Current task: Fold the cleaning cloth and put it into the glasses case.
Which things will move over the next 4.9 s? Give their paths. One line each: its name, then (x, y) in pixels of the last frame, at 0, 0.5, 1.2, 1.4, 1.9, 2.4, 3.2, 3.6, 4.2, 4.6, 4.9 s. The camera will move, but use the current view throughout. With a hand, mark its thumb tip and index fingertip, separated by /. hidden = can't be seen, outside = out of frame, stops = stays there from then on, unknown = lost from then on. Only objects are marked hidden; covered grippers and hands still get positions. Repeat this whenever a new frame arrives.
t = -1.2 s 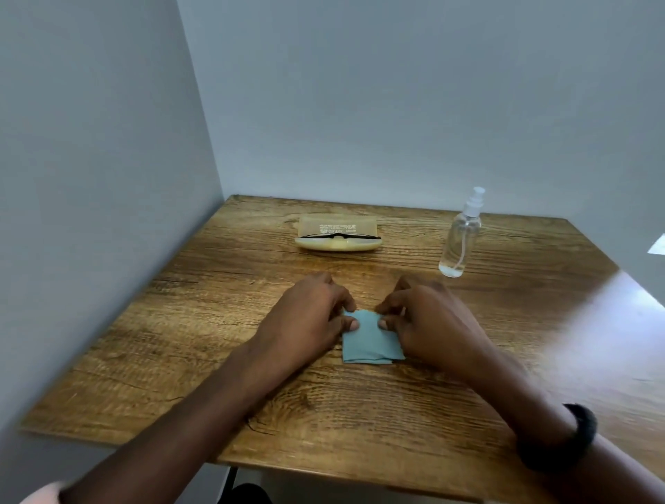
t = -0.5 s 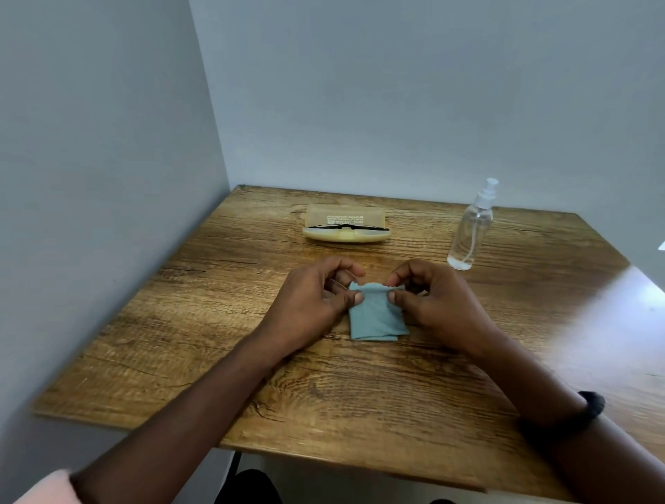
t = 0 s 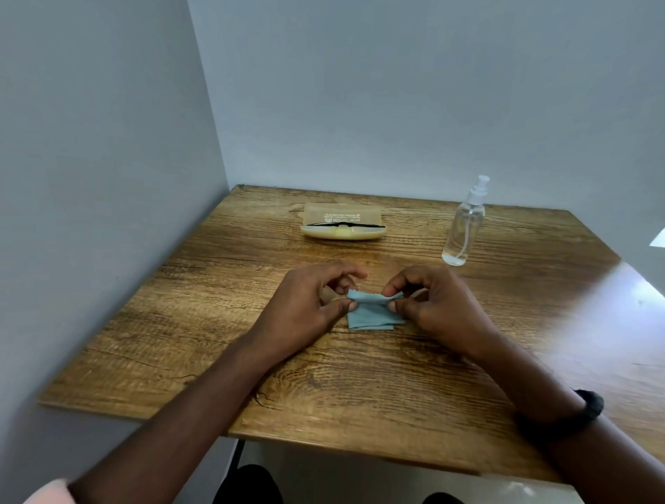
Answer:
light blue cleaning cloth: (373, 311) (373, 316) (368, 318) (368, 322) (365, 286) (349, 199) (346, 218) (346, 226) stops
left hand: (354, 303)/(365, 272) (350, 314)/(357, 307) (356, 308)/(351, 297) (354, 314)/(352, 306) (342, 276)/(340, 273) (330, 193)/(324, 190) (333, 209)/(329, 207) (333, 217)/(327, 213) (337, 238)/(301, 181) (330, 245)/(306, 193) (329, 246)/(310, 199)
right hand: (388, 303)/(384, 297) (396, 308)/(384, 308) (380, 312)/(377, 301) (378, 317)/(380, 309) (384, 277)/(383, 275) (366, 193)/(366, 190) (362, 211)/(359, 212) (360, 221)/(364, 218) (357, 219)/(368, 218) (359, 204)/(377, 202) (350, 223)/(390, 180)

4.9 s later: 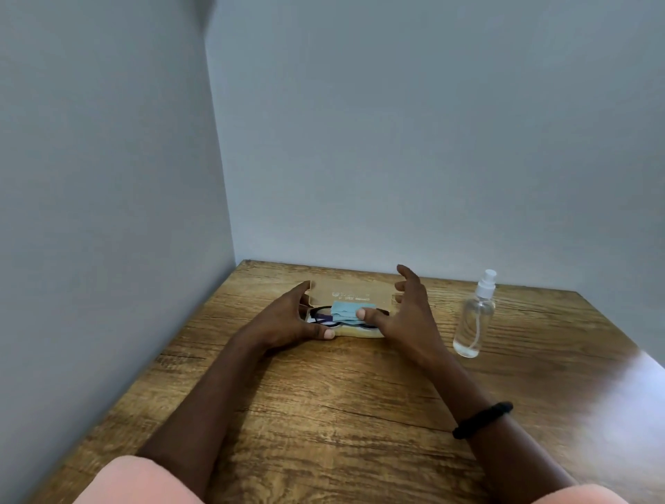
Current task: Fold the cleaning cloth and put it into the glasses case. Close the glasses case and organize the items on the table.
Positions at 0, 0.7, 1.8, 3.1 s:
translucent yellow glasses case: (351, 321) (351, 319) (350, 320) (367, 326)
clear spray bottle: (475, 320) (475, 320) (475, 320) (434, 313)
left hand: (335, 333)/(316, 281) (335, 334)/(324, 296) (336, 328)/(324, 296) (347, 335)/(338, 306)
right hand: (356, 310)/(396, 266) (368, 338)/(379, 299) (373, 332)/(372, 294) (420, 333)/(433, 319)

